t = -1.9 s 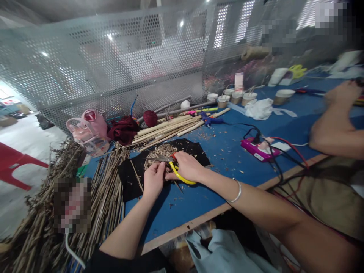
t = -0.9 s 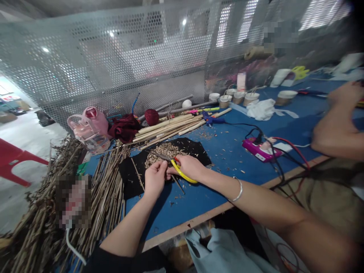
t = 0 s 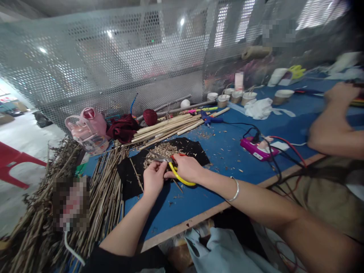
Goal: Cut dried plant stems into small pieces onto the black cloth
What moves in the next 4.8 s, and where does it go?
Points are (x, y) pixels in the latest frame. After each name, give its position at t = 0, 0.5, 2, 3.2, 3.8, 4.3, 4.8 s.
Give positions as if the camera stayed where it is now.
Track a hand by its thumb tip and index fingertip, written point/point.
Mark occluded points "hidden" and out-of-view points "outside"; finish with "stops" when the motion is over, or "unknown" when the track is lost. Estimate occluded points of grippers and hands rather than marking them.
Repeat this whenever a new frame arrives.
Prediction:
left hand: (167, 161)/(166, 166) (165, 160)/(167, 165) (170, 164)/(171, 171) (175, 165)/(174, 171) stops
right hand: (165, 176)/(175, 162) (166, 173)/(177, 163) (166, 174)/(176, 162) (174, 181)/(178, 162) stops

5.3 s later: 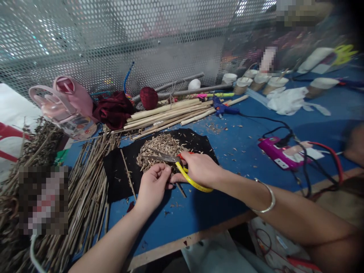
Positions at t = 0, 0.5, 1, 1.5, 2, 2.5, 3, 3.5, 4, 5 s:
yellow and red handled scissors: (178, 162) (177, 162) (177, 158) (184, 130) (178, 139) (177, 139) (177, 140) (177, 140) (177, 140) (170, 156)
thin dried plant stem: (174, 177) (173, 179) (171, 180) (144, 167) (160, 171) (166, 173) (172, 175) (177, 177) (151, 163) (161, 171)
left hand: (174, 167)/(173, 171) (171, 166)/(170, 174) (169, 164)/(167, 170) (145, 155)/(148, 160) (167, 171)/(162, 176) (151, 192)/(152, 189) (155, 172)/(154, 172) (173, 184)/(173, 184) (154, 162)/(153, 159) (162, 163)/(164, 160)
right hand: (171, 178)/(183, 163) (172, 176)/(184, 164) (173, 175)/(183, 160) (174, 137)/(184, 146) (173, 145)/(183, 147) (172, 147)/(182, 147) (171, 148)/(182, 147) (172, 147)/(182, 146) (171, 147)/(182, 147) (162, 178)/(171, 155)

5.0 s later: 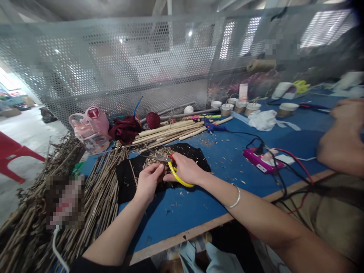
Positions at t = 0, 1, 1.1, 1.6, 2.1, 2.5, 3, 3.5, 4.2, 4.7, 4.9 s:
right hand: (164, 179)/(171, 162) (164, 171)/(173, 168) (165, 170)/(173, 168) (165, 180)/(172, 163) (165, 177)/(173, 164) (165, 175)/(175, 166) (167, 173)/(176, 165) (166, 180)/(173, 162) (163, 180)/(173, 164) (166, 172)/(173, 165) (165, 174)/(174, 165)

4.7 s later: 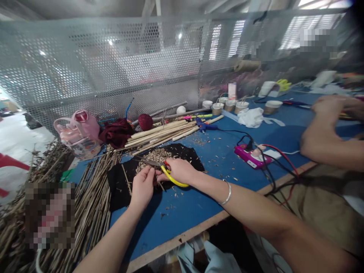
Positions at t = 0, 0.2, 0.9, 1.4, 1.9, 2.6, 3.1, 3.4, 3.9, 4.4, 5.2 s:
right hand: (160, 174)/(167, 167) (159, 177)/(168, 166) (158, 186)/(165, 165) (157, 179)/(168, 170) (159, 182)/(168, 168) (161, 185)/(167, 166) (158, 177)/(168, 170) (160, 173)/(170, 171) (160, 181)/(168, 166) (159, 183)/(167, 166) (158, 177)/(169, 169)

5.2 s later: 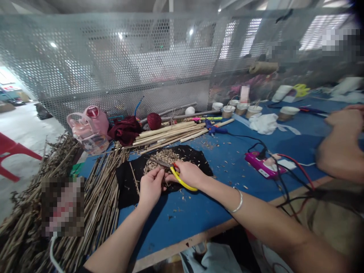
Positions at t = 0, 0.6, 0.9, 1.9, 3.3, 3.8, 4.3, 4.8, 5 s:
right hand: (166, 179)/(177, 171) (168, 186)/(175, 168) (166, 184)/(174, 169) (167, 185)/(175, 168) (165, 184)/(175, 168) stops

